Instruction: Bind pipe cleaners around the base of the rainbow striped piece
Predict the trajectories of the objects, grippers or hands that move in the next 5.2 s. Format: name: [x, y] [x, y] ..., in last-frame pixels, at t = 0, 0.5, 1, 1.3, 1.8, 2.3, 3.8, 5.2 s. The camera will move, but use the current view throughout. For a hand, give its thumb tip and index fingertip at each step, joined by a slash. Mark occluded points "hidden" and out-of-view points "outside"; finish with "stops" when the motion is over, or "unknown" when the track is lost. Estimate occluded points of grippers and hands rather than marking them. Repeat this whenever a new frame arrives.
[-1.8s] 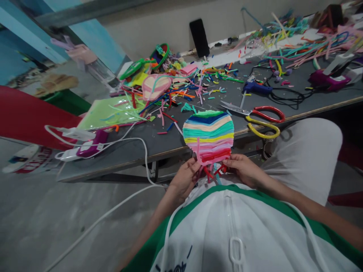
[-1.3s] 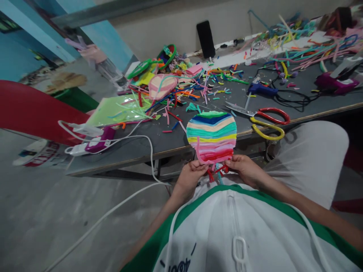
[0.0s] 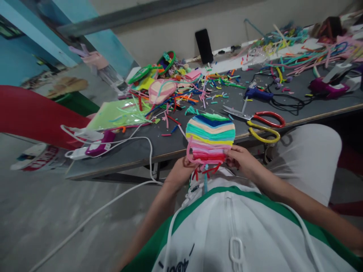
rainbow striped pipe cleaner piece: [210, 140] [212, 137] [213, 138] [228, 173] [240, 177] [239, 177] [225, 177] [225, 175]
pink pipe cleaner: [194, 161] [185, 153] [163, 129] [220, 130] [242, 138] [244, 144] [229, 147] [223, 147]
left hand: [203, 162]/[203, 163] [218, 177]/[219, 175] unknown
right hand: [227, 149]/[226, 153] [222, 153]/[223, 154] [223, 171]/[222, 169] [248, 133]/[230, 134] [239, 139]/[228, 138] [245, 143]/[237, 146] [229, 147]/[225, 148] [229, 142]/[226, 149]

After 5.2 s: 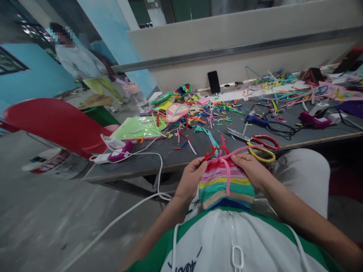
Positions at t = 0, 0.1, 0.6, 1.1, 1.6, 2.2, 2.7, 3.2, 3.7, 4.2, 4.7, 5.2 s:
rainbow striped pipe cleaner piece: [226, 184] [226, 184] [226, 185] [224, 180] [231, 159] [222, 160] [226, 148] [222, 149] stops
pink pipe cleaner: [225, 160] [226, 160] [225, 160] [220, 154] [208, 156] [207, 162] [213, 164] [210, 167] [210, 169] [210, 167] [220, 162] [221, 164]
left hand: [208, 163]/[209, 160] [208, 162]/[208, 162] [206, 160]/[206, 163] [201, 157]/[202, 155] [188, 156]/[189, 150] [212, 179]/[212, 178] [221, 178]/[219, 175] [222, 183]/[220, 176] [226, 184]/[224, 182] [208, 177]/[209, 175] [219, 168]/[220, 170] [217, 166]/[220, 166]
right hand: [230, 157]/[228, 162] [231, 155]/[229, 159] [227, 159]/[226, 159] [221, 152]/[219, 153] [210, 147]/[209, 151] [198, 142]/[189, 139] [239, 169]/[236, 171] [232, 164]/[231, 166] [232, 163]/[231, 165] [233, 163]/[232, 167] [229, 165]/[227, 170] [230, 165]/[227, 169]

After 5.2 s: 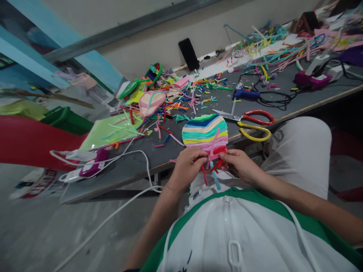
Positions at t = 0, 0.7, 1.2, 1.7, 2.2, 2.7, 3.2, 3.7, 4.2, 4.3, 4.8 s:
pink pipe cleaner: [210, 155] [217, 156] [219, 152] [213, 156] [214, 157] [181, 160] [214, 156] [215, 156] [206, 160] [202, 161] [200, 161]
left hand: [206, 159]/[209, 158] [211, 160]/[211, 161] [218, 156]/[219, 156] [214, 146]/[218, 138] [209, 159]/[206, 164] [218, 162]/[215, 164] [207, 158]/[204, 160] [219, 155]/[219, 150] [194, 169]/[197, 169] [197, 180]/[199, 180] [210, 158]/[214, 159]
right hand: [219, 155]/[218, 159] [219, 157]/[218, 158] [223, 159]/[219, 158] [224, 160]/[221, 159] [223, 159]/[221, 158] [223, 160]/[221, 160] [224, 158]/[223, 158] [223, 160]/[225, 162] [223, 156]/[228, 160] [224, 158]/[226, 162] [225, 162]/[227, 165]

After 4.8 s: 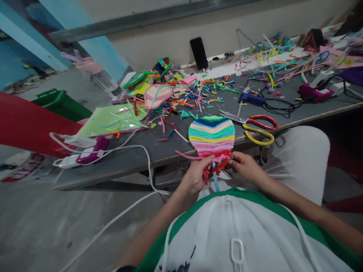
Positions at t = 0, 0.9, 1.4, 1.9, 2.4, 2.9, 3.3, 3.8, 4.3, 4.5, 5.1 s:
pink pipe cleaner: [204, 158] [215, 160] [213, 159] [213, 161] [214, 160] [209, 162] [208, 163] [207, 162] stops
left hand: [215, 156]/[218, 158] [211, 158]/[215, 158] [213, 159]/[217, 160] [214, 161]/[215, 160] [214, 160]/[216, 160] [215, 160]/[216, 160] [214, 160]/[216, 159] [211, 160]/[214, 160] [215, 165]/[217, 162] [216, 165]/[219, 161] [215, 167]/[216, 165]
right hand: [228, 161]/[229, 165] [251, 163]/[249, 165] [227, 162]/[226, 165] [232, 165]/[228, 164] [229, 163]/[228, 160] [222, 160]/[224, 164] [222, 160]/[225, 166] [221, 160]/[225, 166] [221, 161]/[224, 165] [220, 162]/[224, 165] [223, 166]/[223, 167]

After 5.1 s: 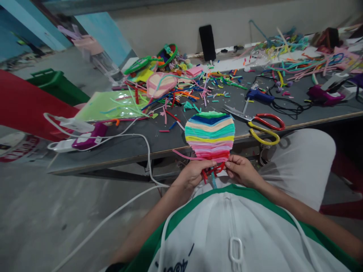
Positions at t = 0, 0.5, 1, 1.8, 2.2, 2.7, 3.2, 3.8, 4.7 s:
rainbow striped pipe cleaner piece: [210, 136] [212, 136] [211, 136] [220, 136] [221, 135] [222, 133] [221, 135] [219, 136] [229, 125]
pink pipe cleaner: [208, 159] [209, 159] [209, 160] [208, 158] [203, 156] [204, 155] [203, 155] [204, 158] [222, 165]
left hand: [217, 163]/[218, 161] [218, 163]/[220, 160] [218, 164]/[220, 158] [215, 164]/[218, 159] [204, 154]/[203, 155] [212, 165]/[212, 153] [215, 168]/[207, 155] [218, 164]/[211, 155] [218, 186]/[230, 184]
right hand: [226, 163]/[226, 164] [225, 159]/[227, 163] [226, 159]/[227, 163] [225, 160]/[223, 161] [225, 160]/[223, 159] [228, 159]/[226, 159] [226, 159]/[224, 158] [225, 161]/[223, 158] [230, 149]/[228, 148]

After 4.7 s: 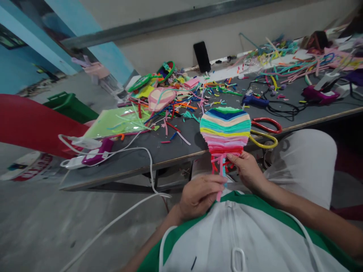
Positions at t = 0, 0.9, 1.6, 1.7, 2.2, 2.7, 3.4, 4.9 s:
rainbow striped pipe cleaner piece: [225, 132] [231, 124] [215, 136] [217, 135] [217, 137] [210, 143] stops
pink pipe cleaner: [221, 172] [217, 167] [209, 172] [210, 172] [209, 170] [209, 171] [209, 171] [208, 168]
left hand: [217, 194]/[229, 191] [214, 174]/[211, 175] unknown
right hand: [228, 155]/[226, 154] [227, 159]/[226, 157] [221, 166]/[219, 161] [221, 165]/[220, 161] [220, 166]/[218, 163] [216, 169]/[214, 167] stops

